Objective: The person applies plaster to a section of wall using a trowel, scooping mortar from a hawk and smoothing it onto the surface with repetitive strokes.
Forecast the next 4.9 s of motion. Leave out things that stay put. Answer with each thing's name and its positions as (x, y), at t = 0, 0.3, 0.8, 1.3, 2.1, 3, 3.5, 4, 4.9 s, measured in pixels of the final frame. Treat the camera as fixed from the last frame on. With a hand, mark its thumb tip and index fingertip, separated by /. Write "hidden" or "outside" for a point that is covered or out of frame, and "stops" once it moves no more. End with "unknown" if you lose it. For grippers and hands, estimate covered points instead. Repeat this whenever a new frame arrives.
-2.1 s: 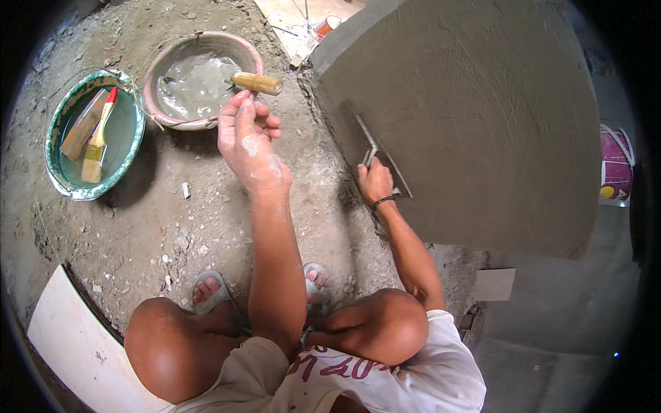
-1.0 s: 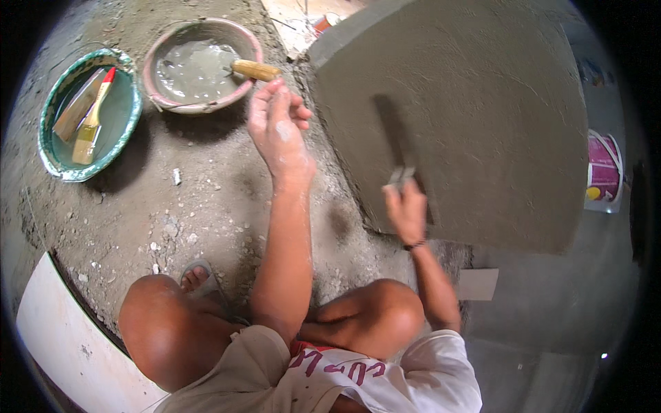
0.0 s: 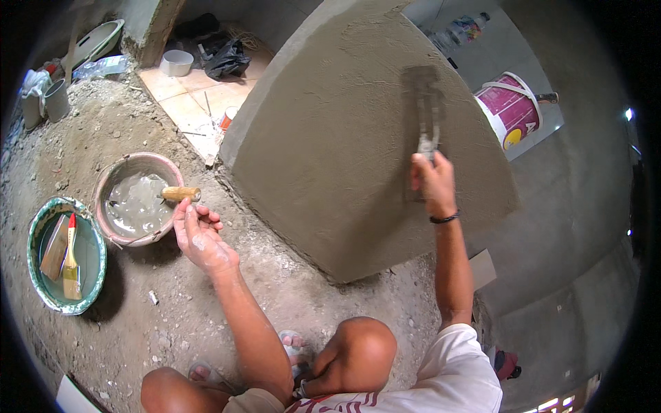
long rectangular steel plastering trowel: (424, 134) (502, 179) (315, 264) (391, 227) (510, 192) (314, 224) (269, 159) (355, 52) (358, 100)
left hand: (186, 208)/(187, 199) (193, 207)/(195, 198) (197, 210)/(197, 201) (203, 211)/(202, 202) (211, 207)/(210, 200) (221, 217)/(227, 219) (250, 191)/(250, 183) (219, 177)/(223, 167) (188, 179)/(190, 167)
right hand: (415, 157)/(418, 165) (501, 184)/(496, 191) (309, 282)/(317, 278) (382, 253)/(391, 253) (498, 229)/(502, 231) (307, 253)/(320, 250) (275, 194)/(286, 189) (334, 62)/(334, 70) (328, 104)/(327, 116)

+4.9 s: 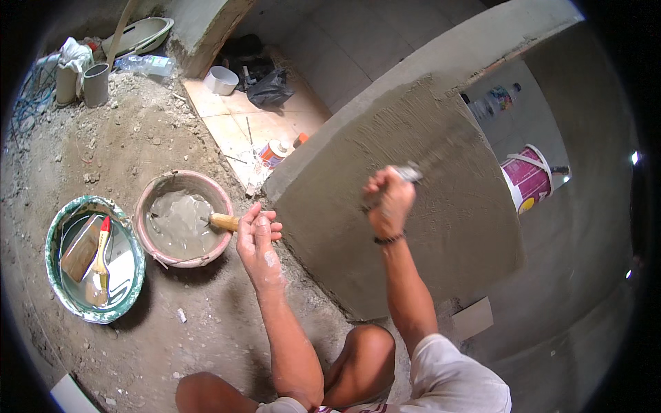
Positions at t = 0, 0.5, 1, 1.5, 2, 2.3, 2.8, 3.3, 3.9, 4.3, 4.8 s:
long rectangular steel plastering trowel: (415, 170) (403, 131) (423, 183) (415, 130) (454, 226) (397, 142) (456, 224) (395, 214) (389, 202) (446, 302) (365, 248)
left hand: (260, 218)/(258, 205) (260, 213)/(259, 200) (246, 217)/(244, 203) (268, 216)/(265, 198) (275, 225)/(271, 208) (286, 227)/(282, 208) (300, 226)/(295, 210) (303, 236)/(295, 220) (294, 232)/(288, 213) (312, 241)/(307, 230) (362, 273)/(355, 272)
right hand: (390, 170)/(387, 180) (381, 128)/(378, 138) (402, 179)/(396, 191) (393, 125)/(390, 133) (439, 216)/(431, 223) (366, 153)/(363, 162) (445, 223)/(440, 232) (362, 224)/(362, 230) (364, 212)/(361, 217) (428, 305)/(423, 310) (360, 279)/(365, 273)

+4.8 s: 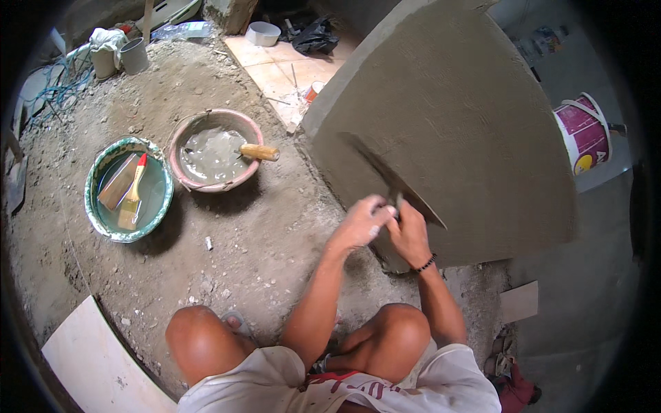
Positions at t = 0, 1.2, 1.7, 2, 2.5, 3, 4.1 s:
long rectangular steel plastering trowel: (395, 182) (171, 197) (238, 137) (232, 125) (231, 132) (214, 156) (197, 186)
small wooden-handled mortar trowel: (242, 150) (241, 150) (265, 141) (267, 132) (255, 146) (243, 158) (255, 155)
left hand: (390, 209)/(385, 210) (130, 209)/(149, 183) (200, 142)/(232, 127) (205, 133)/(231, 117) (211, 139)/(232, 137) (194, 161)/(217, 154) (186, 190)/(199, 179)
right hand: (387, 216)/(393, 210) (282, 158)/(275, 143) (265, 146)/(270, 141) (278, 124)/(281, 117) (263, 138)/(265, 131) (251, 152)/(246, 149) (275, 165)/(265, 159)

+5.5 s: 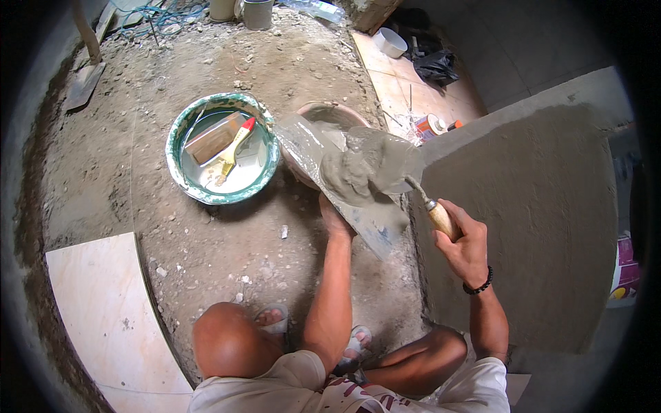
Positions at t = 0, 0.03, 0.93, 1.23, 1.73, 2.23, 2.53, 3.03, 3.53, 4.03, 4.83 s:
long rectangular steel plastering trowel: (341, 186) (340, 186) (327, 194) (353, 214) (390, 254) (394, 265) (396, 260) (407, 253) (442, 248) (505, 247) (449, 253)
small wooden-handled mortar trowel: (415, 186) (415, 186) (355, 169) stops
left hand: (349, 187)/(340, 175) (348, 187)/(340, 176) (315, 197)/(330, 185) (338, 215)/(348, 204) (381, 248)/(390, 243) (388, 258)/(395, 256) (390, 253)/(397, 250) (403, 247)/(408, 248) (436, 239)/(432, 250) (501, 256)/(494, 251) (449, 255)/(447, 241)
right hand: (438, 233)/(441, 203) (438, 233)/(440, 203) (380, 180)/(376, 166) (438, 260)/(440, 245) (398, 362)/(402, 353) (389, 379)/(393, 369) (387, 381)/(393, 371) (389, 382)/(392, 374) (384, 380)/(388, 369) (390, 380)/(391, 372) (427, 326)/(434, 314)

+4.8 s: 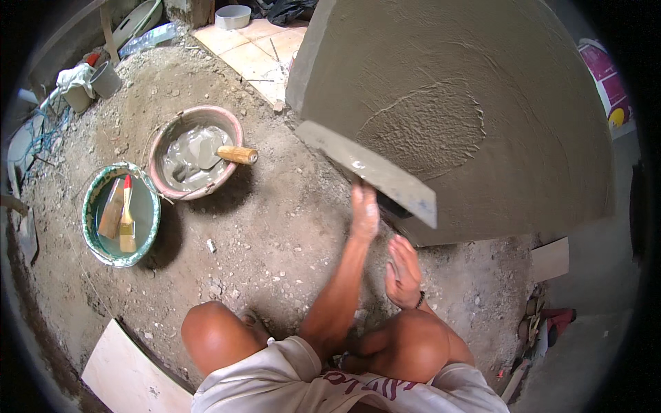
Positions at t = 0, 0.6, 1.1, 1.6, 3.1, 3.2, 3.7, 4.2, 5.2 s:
long rectangular steel plastering trowel: (369, 172) (350, 200) (361, 199) (435, 145) (369, 186) (378, 178) (490, 88) (626, 171) (461, 196)
left hand: (367, 176)/(362, 161) (352, 206)/(354, 198) (359, 197)/(359, 196) (353, 184)/(353, 179) (276, 170)/(275, 162) (283, 169)/(281, 161) (296, 161)/(298, 156) (286, 160)/(289, 154) (303, 163)/(305, 158)
right hand: (392, 264)/(390, 247) (353, 222)/(357, 207) (360, 211)/(364, 208) (418, 173)/(432, 176) (361, 203)/(370, 202) (367, 195)/(378, 195) (477, 113)/(483, 130) (614, 181)/(606, 193) (447, 223)/(457, 226)

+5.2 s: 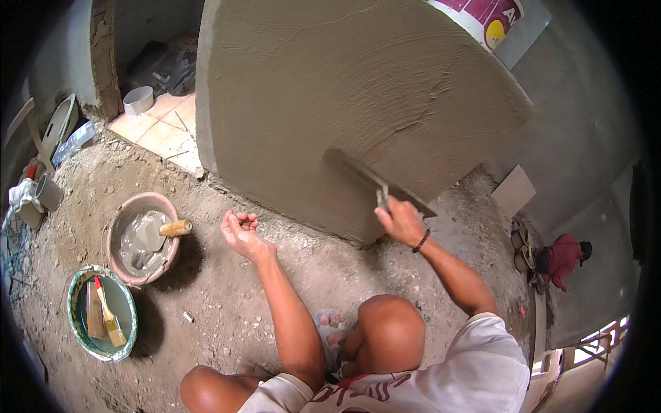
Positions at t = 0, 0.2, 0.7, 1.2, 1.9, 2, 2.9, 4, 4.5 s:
long rectangular steel plastering trowel: (380, 183) (422, 140) (547, 93) (357, 250) (367, 225) (378, 216) (549, 93) (363, 238) (419, 181)
left hand: (230, 216)/(231, 211) (233, 214)/(234, 208) (234, 212)/(236, 207) (232, 217)/(232, 211) (232, 218)/(232, 212) (232, 217)/(231, 213) (241, 208)/(241, 204) (221, 222)/(221, 216) (225, 221)/(225, 217)
right hand: (378, 211)/(389, 209) (421, 176)/(430, 176) (543, 114)/(539, 126) (358, 268)/(366, 265) (365, 246)/(375, 244) (373, 237)/(386, 236) (548, 119)/(551, 136) (359, 254)/(366, 250) (408, 214)/(410, 211)

